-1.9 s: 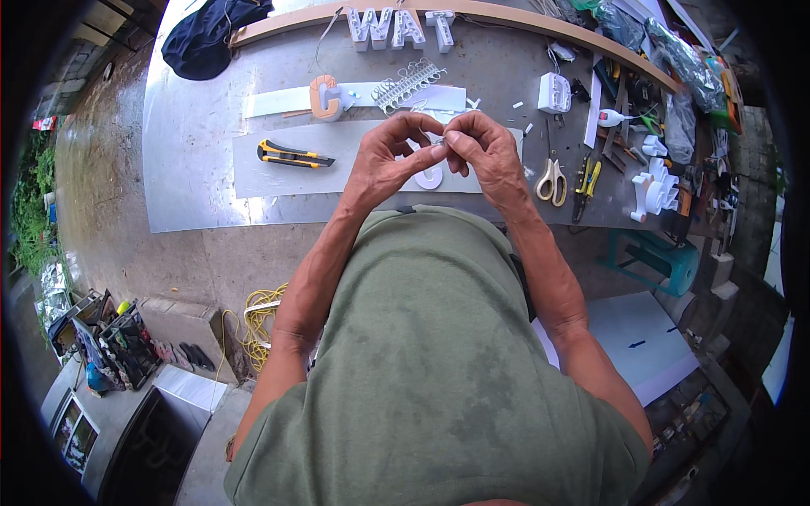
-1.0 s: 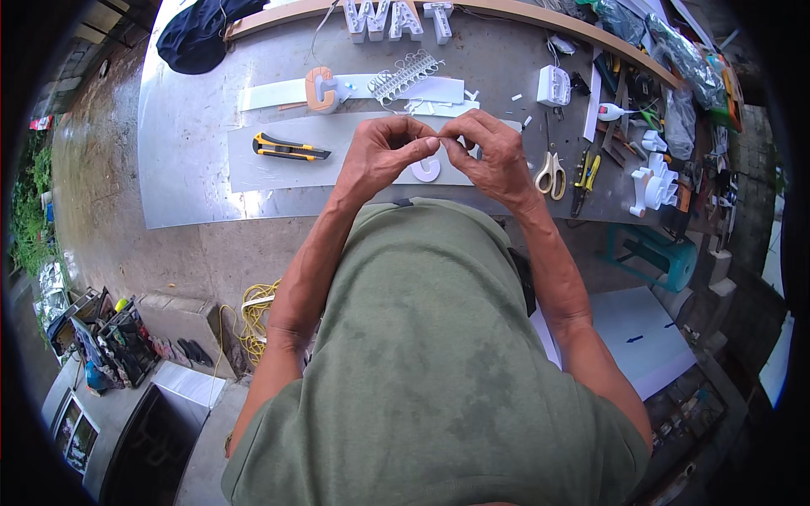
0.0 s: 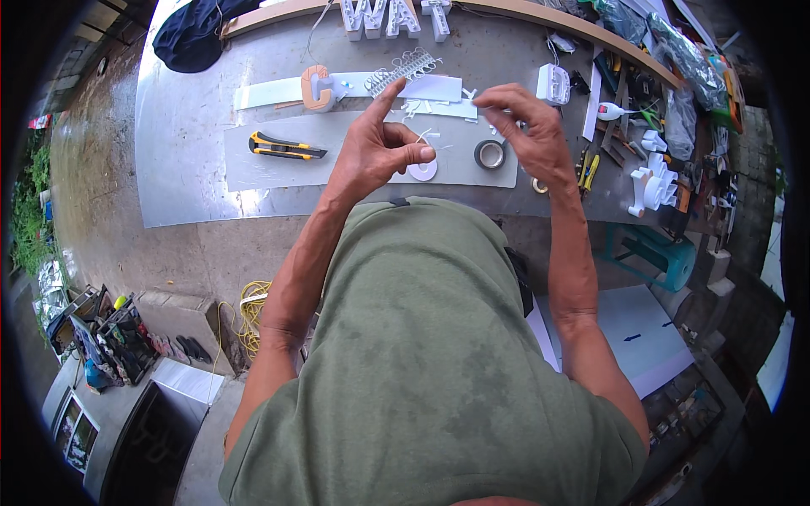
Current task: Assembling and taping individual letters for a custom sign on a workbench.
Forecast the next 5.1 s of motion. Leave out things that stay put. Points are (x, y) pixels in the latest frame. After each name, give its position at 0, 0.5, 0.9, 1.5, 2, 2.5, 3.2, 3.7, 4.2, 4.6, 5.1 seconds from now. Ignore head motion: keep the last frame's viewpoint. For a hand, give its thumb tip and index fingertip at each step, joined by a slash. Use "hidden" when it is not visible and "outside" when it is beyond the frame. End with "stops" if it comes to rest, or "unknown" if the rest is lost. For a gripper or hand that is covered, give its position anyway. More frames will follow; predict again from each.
short white LED module string with wire leads: (425, 138) (430, 140) (434, 138) (416, 105) (412, 127) (409, 137) (437, 123) (425, 138) stops
thin pale two-strand wire: hidden hidden hidden hidden hidden outside (547, 15) (472, 91) (457, 115) (472, 128) (460, 151)
left hand: (434, 150)/(402, 87) (442, 161)/(429, 109) (436, 144)/(433, 147) (421, 110)/(424, 115) (416, 121)/(413, 113) (430, 136)/(429, 131) (444, 96)/(444, 95) (421, 114)/(426, 113) (446, 138)/(446, 111) (430, 115)/(434, 121) (432, 121)/(430, 124)
right hand: (491, 110)/(482, 97) (442, 149)/(440, 141) (448, 145)/(448, 139) (528, 99)/(532, 101) (550, 14)/(548, 11) outside (555, 8)/(553, 4) (481, 87)/(477, 85) (478, 109)/(471, 107) (484, 120)/(492, 157) (485, 101)/(480, 66)

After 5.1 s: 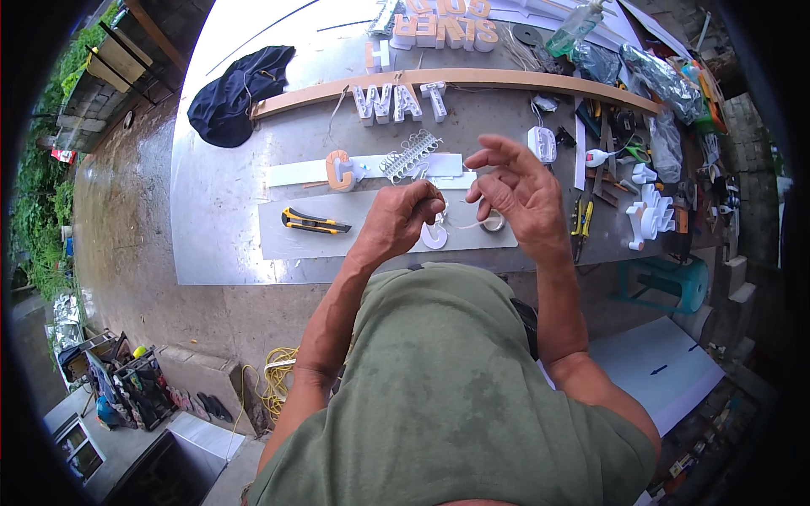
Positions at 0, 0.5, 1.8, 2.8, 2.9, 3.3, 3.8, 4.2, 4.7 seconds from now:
thin pale two-strand wire: (463, 225) (451, 241) (422, 217) (443, 215) (441, 220) (421, 233) (389, 245) (386, 247) (407, 251)
left hand: (438, 202)/(436, 204) (446, 220)/(441, 210) (418, 173)/(427, 183) (428, 207)/(438, 192) (429, 206)/(437, 197) (423, 219)/(427, 221) (382, 228)/(387, 230) (382, 230)/(387, 231) (409, 228)/(411, 230)
right hand: (474, 184)/(470, 153) (449, 209)/(451, 204) (443, 200)/(445, 199) (468, 215)/(462, 213) (463, 223)/(457, 220) (472, 208)/(468, 189) (465, 229)/(459, 219) (450, 244)/(450, 228) (464, 213)/(461, 215)

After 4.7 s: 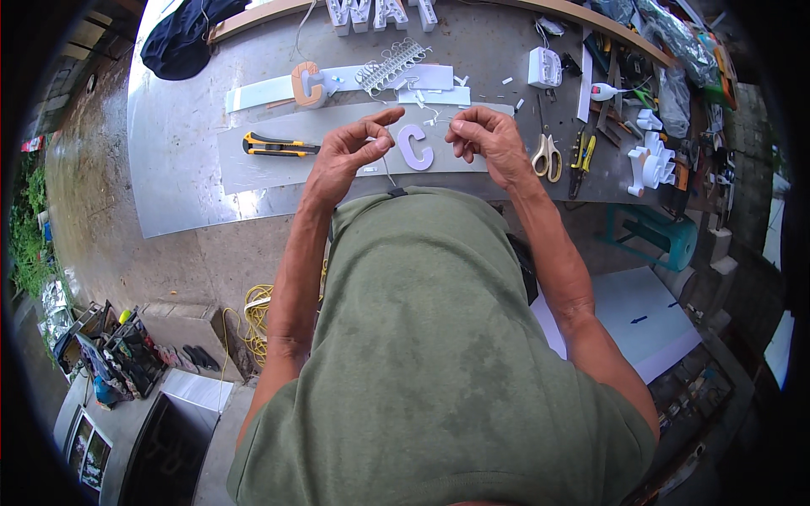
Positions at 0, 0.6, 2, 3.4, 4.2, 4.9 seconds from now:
short white LED module string with wire leads: (430, 115) (458, 117) (448, 141) (468, 139) (469, 137) (439, 129)
thin pale two-strand wire: (386, 167) (436, 176) (435, 154) (447, 160) (454, 146) (435, 158)
left hand: (389, 140)/(391, 143) (439, 143)/(445, 139) (440, 134)/(437, 129) (457, 143)/(461, 134) (473, 142)/(471, 134) (447, 134)/(443, 132)
right hand: (455, 126)/(451, 128) (478, 119)/(467, 124) (461, 158)/(460, 151) (478, 143)/(474, 133) (482, 139)/(487, 136) (466, 139)/(465, 130)

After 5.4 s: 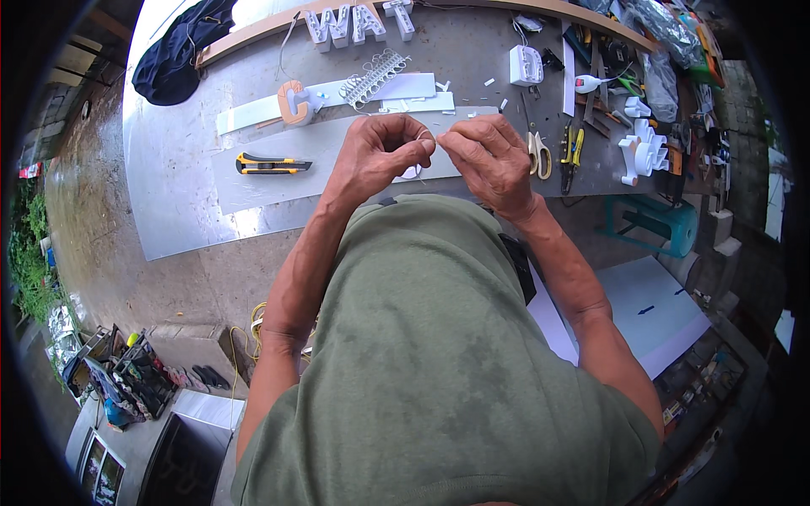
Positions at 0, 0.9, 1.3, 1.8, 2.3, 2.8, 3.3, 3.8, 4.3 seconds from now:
left hand: (432, 143)/(430, 147) (430, 157)/(429, 155) (429, 160)/(429, 159) (425, 153)/(420, 159) (424, 153)/(419, 155) (433, 145)/(428, 149) (433, 152)/(428, 155) (430, 149)/(427, 153) (422, 157)/(419, 159)
right hand: (450, 148)/(444, 137) (444, 156)/(441, 145) (443, 158)/(439, 149) (444, 166)/(440, 151) (440, 170)/(439, 155) (458, 151)/(454, 130) (446, 159)/(448, 151) (454, 159)/(448, 141) (437, 168)/(438, 157)

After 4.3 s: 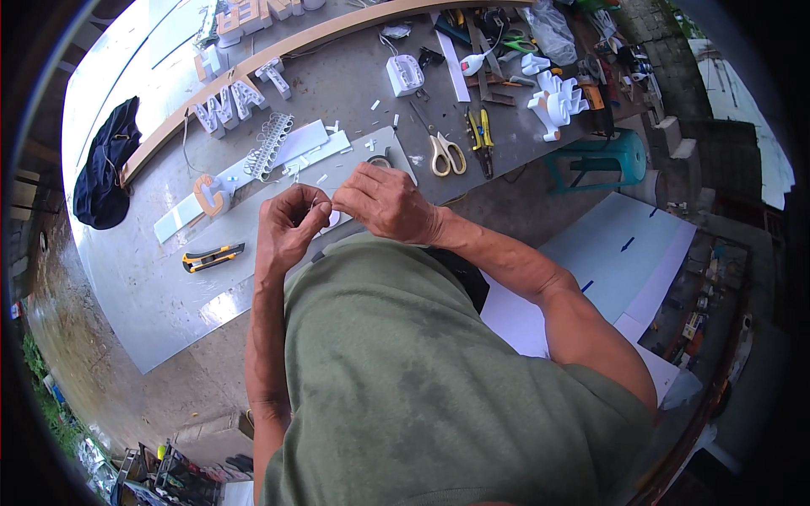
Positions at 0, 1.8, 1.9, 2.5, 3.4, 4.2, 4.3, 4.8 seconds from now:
short white LED module string with wire leads: (321, 202) (329, 202) (329, 201) (328, 207) (324, 199) (314, 186) stops
left hand: (327, 206)/(326, 208) (335, 205)/(334, 208) (335, 204)/(333, 208) (332, 207)/(333, 210) (331, 204)/(333, 208) (318, 190)/(321, 193) (320, 191)/(322, 194) (324, 194)/(328, 195)
right hand: (343, 210)/(340, 200) (347, 204)/(350, 207) (345, 202)/(350, 210) (351, 207)/(343, 199) (345, 206)/(346, 198) (340, 189)/(331, 176) (341, 187)/(332, 175) (341, 188)/(337, 180)

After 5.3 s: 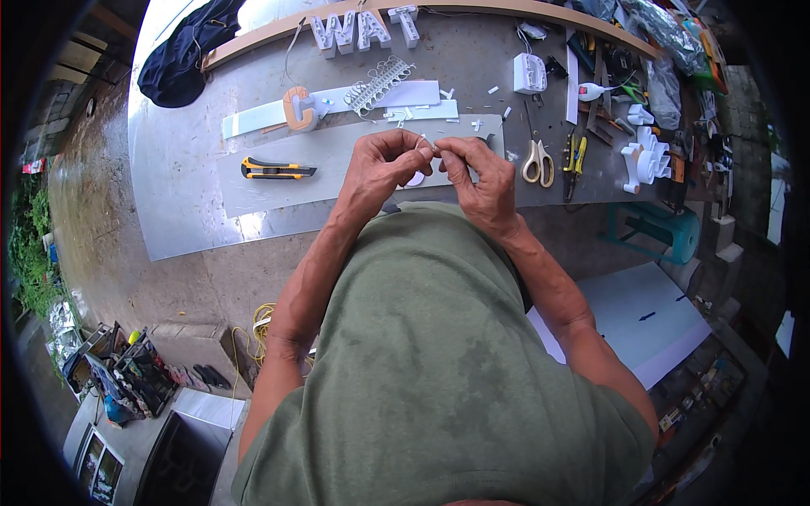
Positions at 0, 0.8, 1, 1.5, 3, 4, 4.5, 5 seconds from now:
short white LED module string with wire leads: (424, 148) (422, 150) (420, 143) (416, 147) (417, 167) (417, 154) (424, 148) (416, 141)
thin pale two-strand wire: (416, 176) (417, 178) (416, 172) (408, 177) (418, 187) (418, 166) (426, 161) (421, 157)
left hand: (430, 152)/(431, 155) (431, 151)/(432, 154) (427, 147)/(432, 147) (423, 149)/(432, 151) (417, 152)/(417, 132) (406, 136)/(419, 134) (410, 148)/(414, 138) (407, 132)/(411, 135)
right hand: (443, 158)/(442, 144) (441, 162)/(436, 142) (444, 154)/(449, 133) (427, 162)/(439, 137) (435, 159)/(433, 150) (440, 149)/(438, 147) (436, 146)/(432, 133) (431, 150)/(425, 130)

